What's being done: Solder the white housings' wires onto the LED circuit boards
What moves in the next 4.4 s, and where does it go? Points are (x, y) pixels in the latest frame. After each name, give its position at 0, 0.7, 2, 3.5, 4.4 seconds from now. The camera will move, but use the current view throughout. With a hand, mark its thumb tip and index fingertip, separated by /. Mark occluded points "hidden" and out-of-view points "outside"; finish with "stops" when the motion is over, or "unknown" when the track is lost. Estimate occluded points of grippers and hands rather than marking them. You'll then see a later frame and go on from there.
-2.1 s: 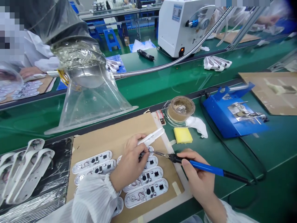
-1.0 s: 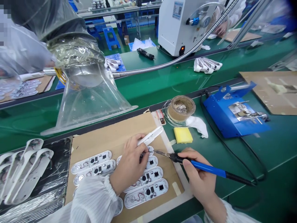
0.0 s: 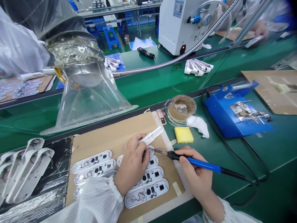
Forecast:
blue soldering iron: (200, 164) (203, 165) (205, 167) hidden (177, 160)
white plastic housing with wires: (151, 136) (151, 136) (151, 136) (19, 123) (19, 123)
white plastic housing with wires: (32, 175) (32, 175) (32, 175) outside (139, 171)
left hand: (146, 148)/(147, 153) (146, 148)/(148, 153) (147, 150)/(149, 154) (32, 158)/(37, 163) (135, 168)/(142, 171)

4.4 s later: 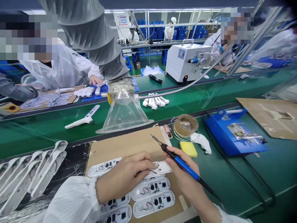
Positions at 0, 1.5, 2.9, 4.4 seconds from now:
blue soldering iron: (185, 166) (221, 184) (213, 183) (215, 184)
white plastic housing with wires: (155, 169) (162, 153) stops
left hand: (149, 170)/(155, 173) (158, 167)/(160, 170) stops
right hand: (166, 158)/(166, 149) (198, 174)/(194, 171) (192, 176)/(188, 173) (192, 175)/(188, 173)

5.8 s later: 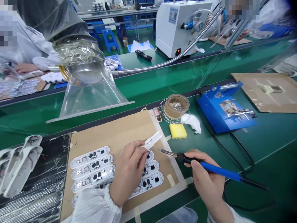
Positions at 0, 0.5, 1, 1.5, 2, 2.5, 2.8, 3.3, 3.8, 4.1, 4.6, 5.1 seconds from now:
blue soldering iron: (216, 169) (207, 171) (204, 169) (200, 167) (204, 168) (205, 168) (207, 168) (195, 158) (193, 160) (194, 161) (193, 161) (192, 161)
white plastic housing with wires: (150, 142) (150, 145) (150, 144) (150, 143) (151, 143) (151, 144) (151, 143) (144, 136) (146, 136) stops
left hand: (144, 152)/(147, 153) (144, 155)/(148, 160) (146, 155)/(148, 159) (146, 155)/(148, 159) (146, 155)/(148, 159) (146, 156)/(149, 160) (145, 154)/(147, 157) (139, 147)/(142, 149) (141, 148)/(143, 153) stops
right hand: (191, 160)/(186, 157) (185, 162)/(180, 161) (182, 162)/(178, 161) (179, 161)/(176, 160) (182, 161)/(178, 160) (183, 162)/(179, 161) (184, 160)/(180, 159) (176, 152)/(170, 152) (173, 155)/(169, 154) stops

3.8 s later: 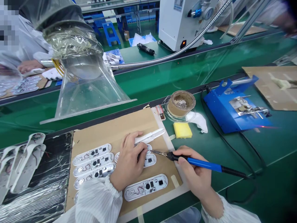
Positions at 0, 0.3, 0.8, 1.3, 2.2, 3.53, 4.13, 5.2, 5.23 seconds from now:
blue soldering iron: (200, 163) (201, 164) (200, 164) (199, 164) (200, 163) (214, 160) (228, 134) (184, 165) (183, 166)
white plastic housing with wires: (149, 136) (149, 137) (149, 138) (149, 138) (149, 137) (149, 137) (145, 140) outside outside
left hand: (144, 148)/(146, 152) (143, 148)/(146, 152) (144, 148)/(146, 153) (144, 147)/(146, 152) (144, 147)/(146, 152) (144, 147)/(145, 153) (141, 147)/(145, 151) (60, 165)/(64, 153) (66, 171)/(70, 154)
right hand: (178, 156)/(174, 156) (179, 157)/(174, 156) (178, 157)/(173, 155) (177, 158)/(173, 157) (178, 156)/(174, 155) (189, 149)/(185, 147) (208, 119)/(207, 113) unknown

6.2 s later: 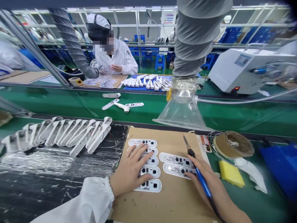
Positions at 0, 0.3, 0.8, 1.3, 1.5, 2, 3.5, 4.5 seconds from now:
blue soldering iron: (202, 181) (244, 183) (241, 176) (239, 180) (220, 178) (219, 181) (275, 197) (259, 197)
white plastic housing with wires: (99, 139) (99, 139) (120, 146) (149, 157) (178, 167) (182, 173) (191, 145) (188, 145)
left hand: (150, 174)/(153, 153) (115, 137)/(120, 133) unknown
right hand: (189, 170)/(186, 155) (230, 170)/(218, 158) (235, 164)/(234, 176) (224, 167)/(215, 157) (205, 167)/(202, 154) (199, 167)/(198, 155) (247, 176)/(249, 160) (229, 178)/(226, 173)

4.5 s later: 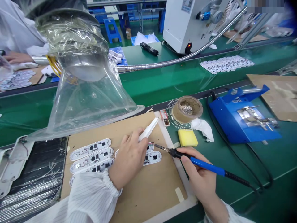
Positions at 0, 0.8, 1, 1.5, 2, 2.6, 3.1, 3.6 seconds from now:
blue soldering iron: (204, 165) (201, 166) (202, 167) (200, 166) (203, 167) (210, 168) (213, 168) (213, 169)
right hand: (181, 155)/(178, 152) (180, 157)/(175, 154) (181, 157)/(176, 154) (178, 157)/(174, 153) (180, 157)/(175, 155) (186, 156)/(182, 152) stops

